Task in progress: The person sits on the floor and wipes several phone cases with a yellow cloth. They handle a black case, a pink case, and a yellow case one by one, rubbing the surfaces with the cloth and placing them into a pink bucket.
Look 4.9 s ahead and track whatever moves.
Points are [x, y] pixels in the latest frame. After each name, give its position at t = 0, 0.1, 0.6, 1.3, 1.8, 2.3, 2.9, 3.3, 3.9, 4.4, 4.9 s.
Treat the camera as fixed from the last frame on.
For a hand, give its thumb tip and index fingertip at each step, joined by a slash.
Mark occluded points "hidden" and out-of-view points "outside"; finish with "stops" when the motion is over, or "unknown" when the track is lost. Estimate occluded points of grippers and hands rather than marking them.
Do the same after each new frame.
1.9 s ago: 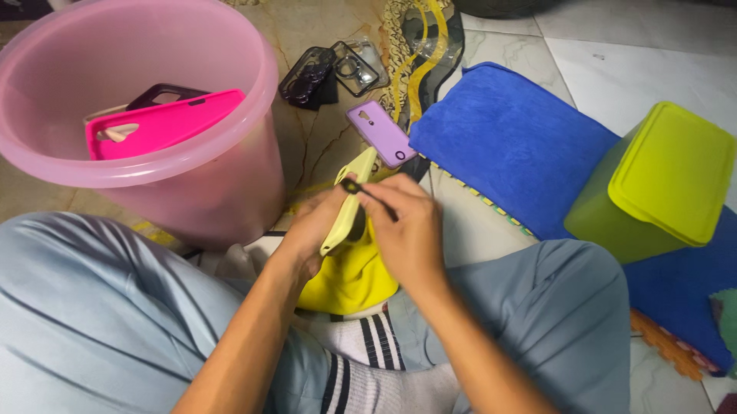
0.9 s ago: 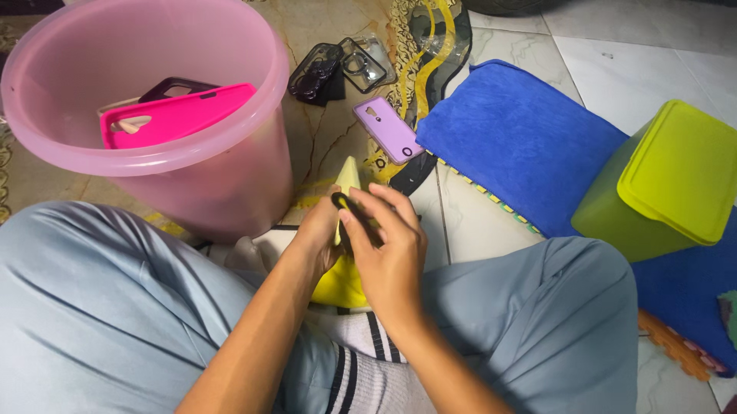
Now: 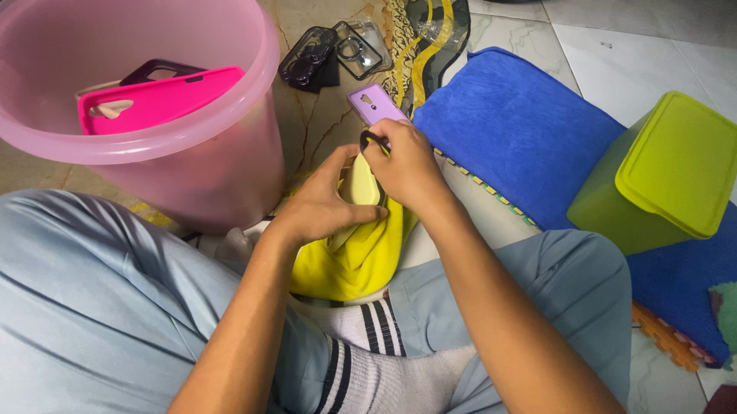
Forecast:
pale yellow phone case: [360, 198] [362, 196] [358, 196] [352, 201] [348, 199] [360, 209] [355, 230] [370, 238] [369, 239] [364, 237] [367, 242]
yellow cloth with black edging: [357, 253] [357, 251] [356, 252] [351, 254] [352, 255] [355, 254] [366, 266] [357, 267] [354, 269] [348, 268] [349, 273]
left hand: [383, 218]/[364, 147] [382, 224]/[366, 156] [383, 216]/[368, 154] [376, 223]/[373, 145] [366, 222]/[361, 139] [378, 207]/[351, 130] [354, 151]/[376, 159] [369, 166]/[381, 182] [379, 183]/[379, 191] [379, 189]/[377, 193] [383, 191]/[389, 182]
right hand: [373, 142]/[374, 139] [377, 133]/[379, 129] [381, 177]/[368, 163] [375, 179]/[358, 163] [378, 192]/[360, 175] [372, 163]/[362, 144] [374, 194]/[364, 166] [377, 195]/[373, 176] [380, 226]/[369, 214] [381, 284]/[363, 269] [385, 277]/[368, 264]

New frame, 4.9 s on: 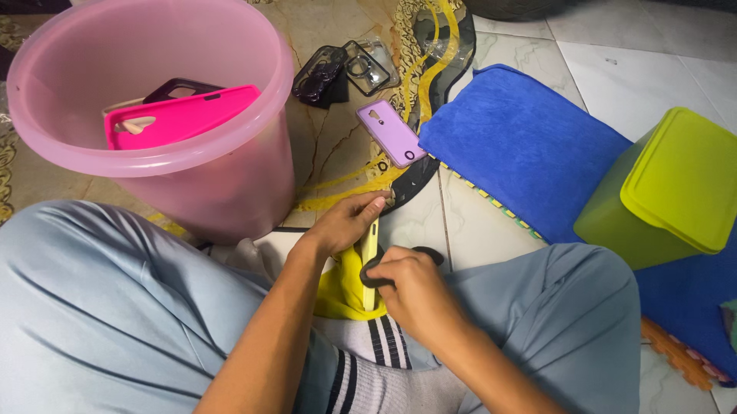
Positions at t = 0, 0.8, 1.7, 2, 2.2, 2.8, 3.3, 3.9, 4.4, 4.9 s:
pale yellow phone case: [370, 253] [372, 251] [384, 209] [388, 212] [387, 208] [367, 198] [366, 195] [358, 199] [358, 196] [368, 204]
yellow cloth with black edging: [351, 283] [352, 281] [377, 266] [377, 272] [388, 264] [366, 269] [363, 268] [362, 267] [359, 270] [372, 268]
left hand: [384, 203]/[391, 195] [386, 200]/[389, 195] [375, 179]/[382, 191] [377, 181]/[393, 200] [373, 182]/[392, 200] [348, 180]/[371, 197] [346, 181]/[367, 195] [340, 185]/[360, 199] [336, 183]/[354, 200] [345, 182]/[356, 196]
right hand: [387, 287]/[370, 274] [387, 308]/[374, 296] [419, 165]/[414, 153] [435, 168]/[435, 155] [442, 166]/[442, 149] [371, 213]/[368, 191] [369, 221]/[364, 196] [368, 190]/[369, 176] [368, 225]/[369, 214] [389, 191]/[394, 180]

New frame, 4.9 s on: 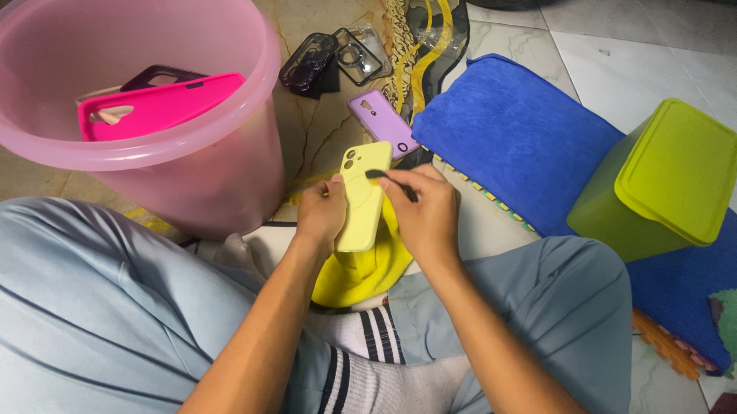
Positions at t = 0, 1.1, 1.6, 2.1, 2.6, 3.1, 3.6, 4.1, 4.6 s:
pale yellow phone case: [362, 197] [379, 195] [377, 198] [360, 183] [362, 188] [351, 176] [360, 179] [370, 189] [367, 201]
yellow cloth with black edging: [366, 262] [361, 265] [355, 265] [352, 267] [349, 263] [362, 257] [370, 254] [365, 249] [359, 267]
left hand: [338, 174]/[349, 188] [364, 175]/[375, 172] [364, 177]/[375, 173] [340, 167]/[348, 164] [346, 174]/[353, 170] [331, 169]/[336, 168] [357, 184]/[360, 175] [382, 185]/[373, 147] [346, 173]/[363, 178]
right hand: [384, 183]/[389, 172] [391, 179]/[390, 170] [380, 220]/[376, 211] [381, 230]/[378, 221] [369, 210]/[365, 201] [405, 202]/[405, 195] [414, 188]/[408, 186] [397, 169]/[395, 160] [392, 163]/[391, 148]

